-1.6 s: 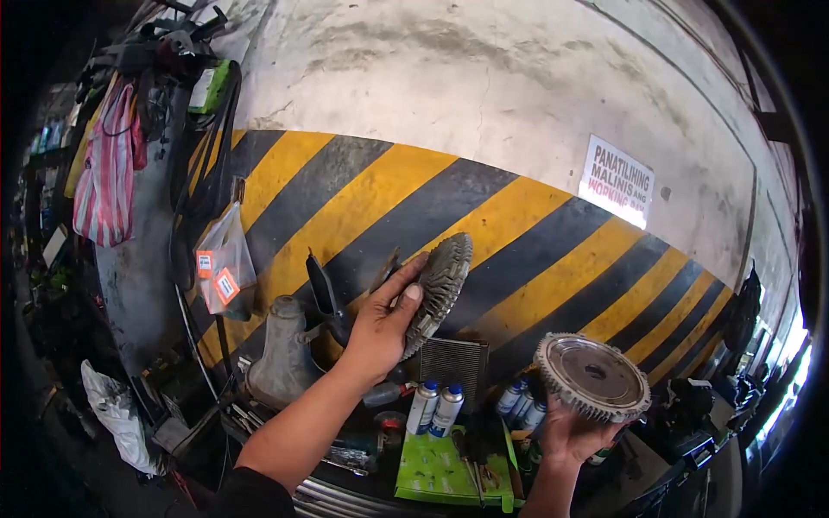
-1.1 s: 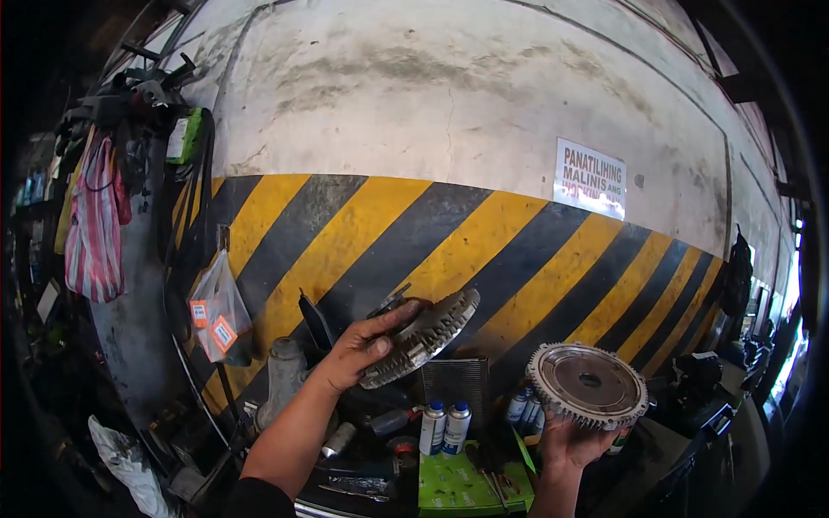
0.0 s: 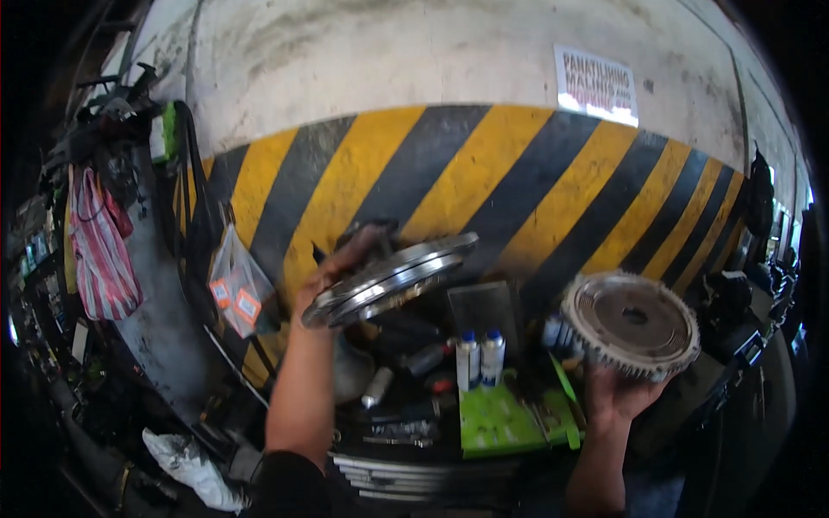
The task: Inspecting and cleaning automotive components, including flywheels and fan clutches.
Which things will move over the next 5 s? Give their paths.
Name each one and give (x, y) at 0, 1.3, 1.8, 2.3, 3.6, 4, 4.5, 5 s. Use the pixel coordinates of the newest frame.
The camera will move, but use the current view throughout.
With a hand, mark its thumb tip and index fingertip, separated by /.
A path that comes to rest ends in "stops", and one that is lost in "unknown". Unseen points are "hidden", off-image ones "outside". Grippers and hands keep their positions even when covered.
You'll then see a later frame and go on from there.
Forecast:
finned fan clutch body with flanged shaft: (386, 276) (418, 319) (537, 264) (592, 267) (600, 270) (609, 267) (594, 270) (587, 273)
round grooved fan clutch cover: (631, 322) (613, 349) (513, 377) (527, 348) (538, 334) (540, 333) (544, 332) (549, 333)
left hand: (313, 287)/(370, 229) (368, 240)/(431, 236) (483, 203)/(518, 197) (591, 246)/(593, 220) (631, 267)/(614, 225) (620, 270)/(617, 223) (585, 271)/(586, 224) (554, 286)/(585, 225)
right hand: (686, 357)/(660, 300) (656, 371)/(635, 330) (564, 372)/(526, 349) (586, 356)/(543, 327) (603, 346)/(558, 310) (600, 351)/(558, 315) stops

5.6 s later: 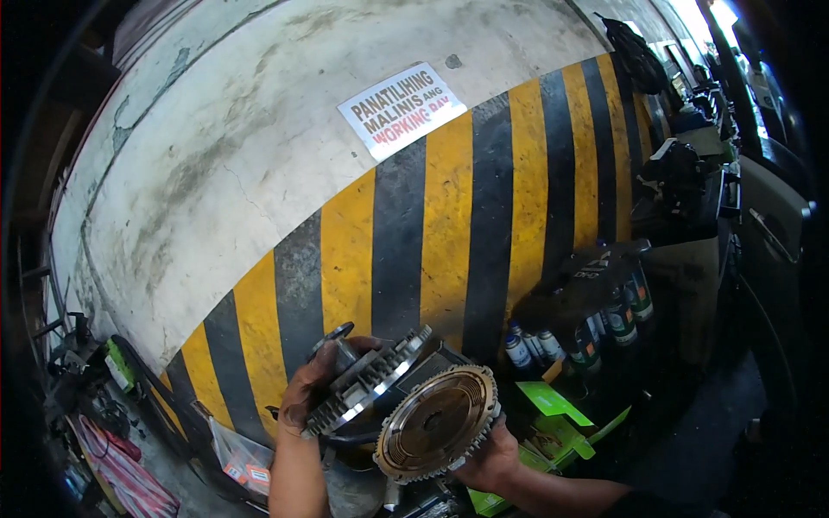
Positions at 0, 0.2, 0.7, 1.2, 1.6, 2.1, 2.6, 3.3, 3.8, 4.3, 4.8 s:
finned fan clutch body with flanged shaft: (367, 379) (363, 386) (360, 385) (358, 389) (375, 391) (384, 398) (398, 399) (411, 408) (429, 417) (448, 418) (448, 421)
round grooved fan clutch cover: (437, 422) (432, 430) (435, 430) (437, 432) (440, 429) (444, 428) (449, 418) (467, 422) (488, 442) (487, 452) (487, 462)
left hand: (288, 410)/(341, 338) (310, 351)/(354, 339) (289, 358)/(361, 338) (297, 357)/(356, 344) (311, 355)/(366, 341) (336, 368)/(381, 350) (321, 427)/(366, 356) (352, 447)/(394, 365) (397, 482)/(423, 386) (416, 485)/(443, 391) (411, 492)/(446, 398)
right hand: (497, 415)/(450, 401) (489, 425)/(445, 412) (496, 421)/(444, 412) (496, 425)/(451, 414) (500, 421)/(450, 412) (503, 425)/(457, 409) (514, 396)/(450, 393) (508, 385)/(444, 389) (516, 386)/(452, 392) unknown

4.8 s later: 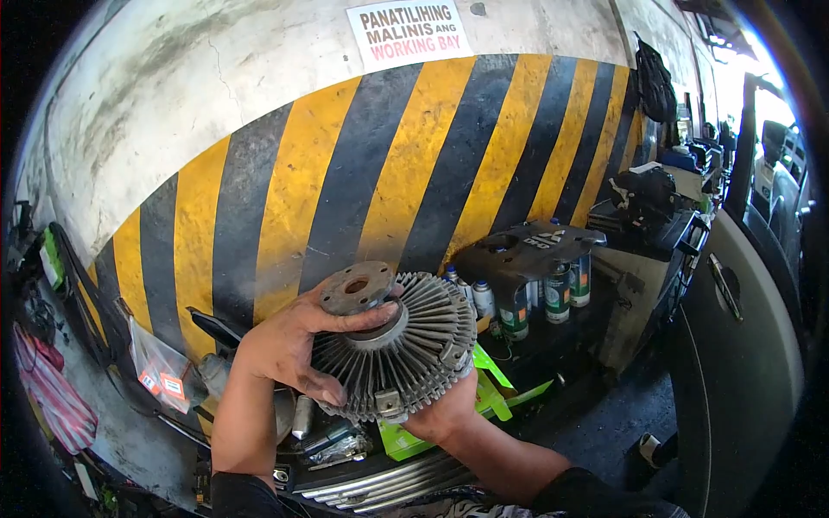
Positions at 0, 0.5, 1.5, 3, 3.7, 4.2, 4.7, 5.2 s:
finned fan clutch body with flanged shaft: (391, 341) (388, 336) (348, 321) (235, 346) (237, 344) (238, 343) (246, 341) (240, 337)
round grooved fan clutch cover: (417, 398) (420, 394) (363, 377) (251, 389) (253, 399) (251, 397) (258, 397) (255, 389)
left hand: (340, 419)/(393, 313) (339, 417)/(397, 308) (335, 392)/(347, 343) (236, 418)/(254, 331) (238, 418)/(247, 337) (236, 415)/(249, 337) (239, 415)/(257, 337) (241, 411)/(256, 325)
right hand: (464, 329)/(406, 311) (467, 313)/(403, 295) (407, 319)/(359, 301) (193, 337)/(221, 300) (199, 326)/(225, 289) stops

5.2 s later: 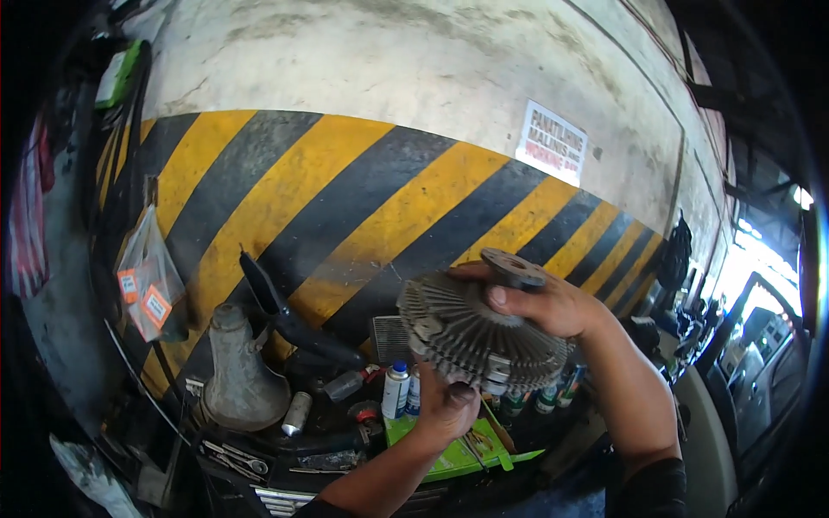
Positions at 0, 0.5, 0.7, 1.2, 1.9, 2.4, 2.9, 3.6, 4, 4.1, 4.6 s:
finned fan clutch body with flanged shaft: (487, 326) (487, 325) (487, 325) (490, 331) (480, 326) (478, 321) (478, 305) (486, 273) (507, 260) (511, 244) (580, 94)
round grooved fan clutch cover: (474, 376) (475, 366) (475, 368) (478, 377) (464, 373) (461, 367) (463, 348) (470, 320) (493, 306) (500, 288) (561, 148)
left hand: (460, 393)/(452, 320) (482, 394)/(427, 312) (484, 397)/(428, 314) (476, 404)/(433, 317) (443, 388)/(445, 321) (442, 377)/(442, 317) (431, 354)/(445, 293) (382, 289)/(446, 242) (409, 289)/(453, 219) (421, 288)/(421, 191) (535, 165)/(436, 88)
right hand: (488, 298)/(461, 275) (502, 302)/(467, 275) (502, 302)/(467, 276) (498, 304)/(461, 279) (484, 296)/(457, 266) (480, 291)/(453, 268) (502, 266)/(485, 256) (527, 329)/(558, 260) (548, 311)/(582, 251) (551, 301)/(586, 238) (603, 204)/(630, 145)

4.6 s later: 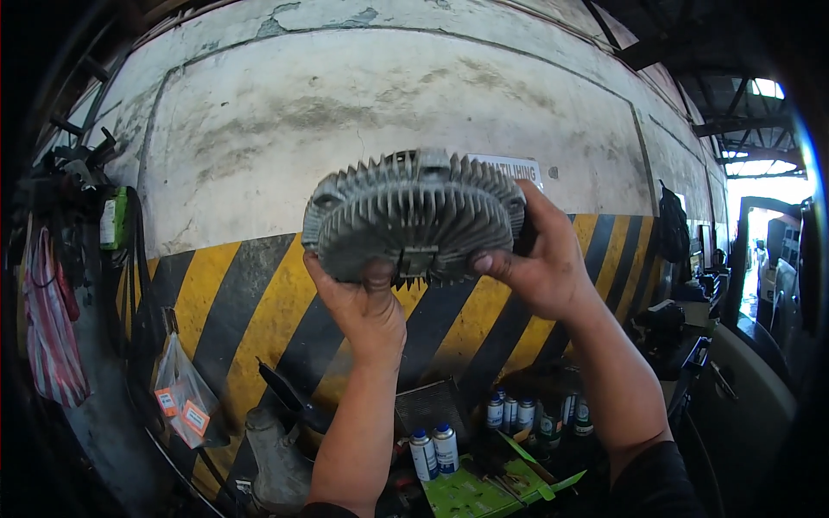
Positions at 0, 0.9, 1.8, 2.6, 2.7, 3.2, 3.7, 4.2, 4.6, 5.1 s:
finned fan clutch body with flanged shaft: (414, 184) (427, 306) (418, 410) (241, 467) (223, 478) (213, 472) (265, 417) (365, 343) (430, 337) (453, 329)
round grooved fan clutch cover: (414, 236) (428, 347) (425, 450) hidden hidden hidden (274, 446) (369, 364) (431, 353) (455, 350)
small silver screw: hidden hidden hidden hidden hidden hidden (313, 462) (398, 373) (447, 355) (468, 351)
left hand: (383, 267)/(326, 224) (402, 317)/(367, 284) (337, 416)/(370, 400) (195, 487)/(203, 466) (179, 497)/(186, 476) (170, 483)/(179, 466) (223, 428)/(239, 418) (315, 349)/(345, 346) (382, 334)/(409, 335) (407, 325)/(430, 325)
right hand: (465, 264)/(483, 195) (480, 328)/(484, 280) (459, 414)/(448, 386) (445, 500)/(443, 495) (412, 498)/(410, 494) (373, 499)/(377, 491) (319, 467)/(319, 460) (402, 386)/(413, 376) (447, 364)/(458, 357) (464, 353)/(472, 348)

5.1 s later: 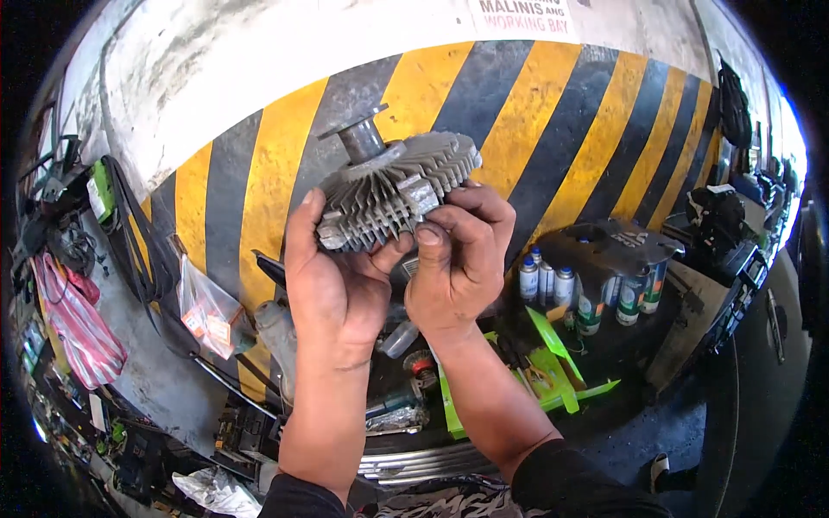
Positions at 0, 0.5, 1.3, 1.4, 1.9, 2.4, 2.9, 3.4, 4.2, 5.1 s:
finned fan clutch body with flanged shaft: (392, 184) (383, 184) (402, 185) (401, 187) (397, 196) (386, 201) (380, 213) (379, 242) (353, 260) (374, 255)
round grooved fan clutch cover: (399, 220) (391, 234) (409, 236) (408, 236) (404, 238) (399, 240) (393, 253) (378, 277) (360, 296) (382, 291)
dark-handled screwdriver: (507, 366) (507, 366) (507, 366) (507, 366) (507, 366) (507, 366) (507, 366) (507, 366) (506, 367) (441, 325)
left hand: (312, 191)/(355, 182) (317, 199)/(362, 180) (338, 196)/(382, 182) (340, 194)/(384, 182) (344, 197)/(378, 189) (358, 201)/(368, 196) (342, 216)/(357, 207) (313, 249)/(333, 243) (303, 267)/(328, 256) (324, 265)/(348, 254)
right hand: (412, 225)/(431, 215) (436, 229)/(455, 220) (460, 238)/(475, 227) (458, 234)/(476, 226) (447, 234)/(468, 226) (465, 229)/(472, 215) (444, 238)/(454, 236) (528, 368)/(520, 364) (532, 379)/(521, 375) (435, 339)/(440, 322)

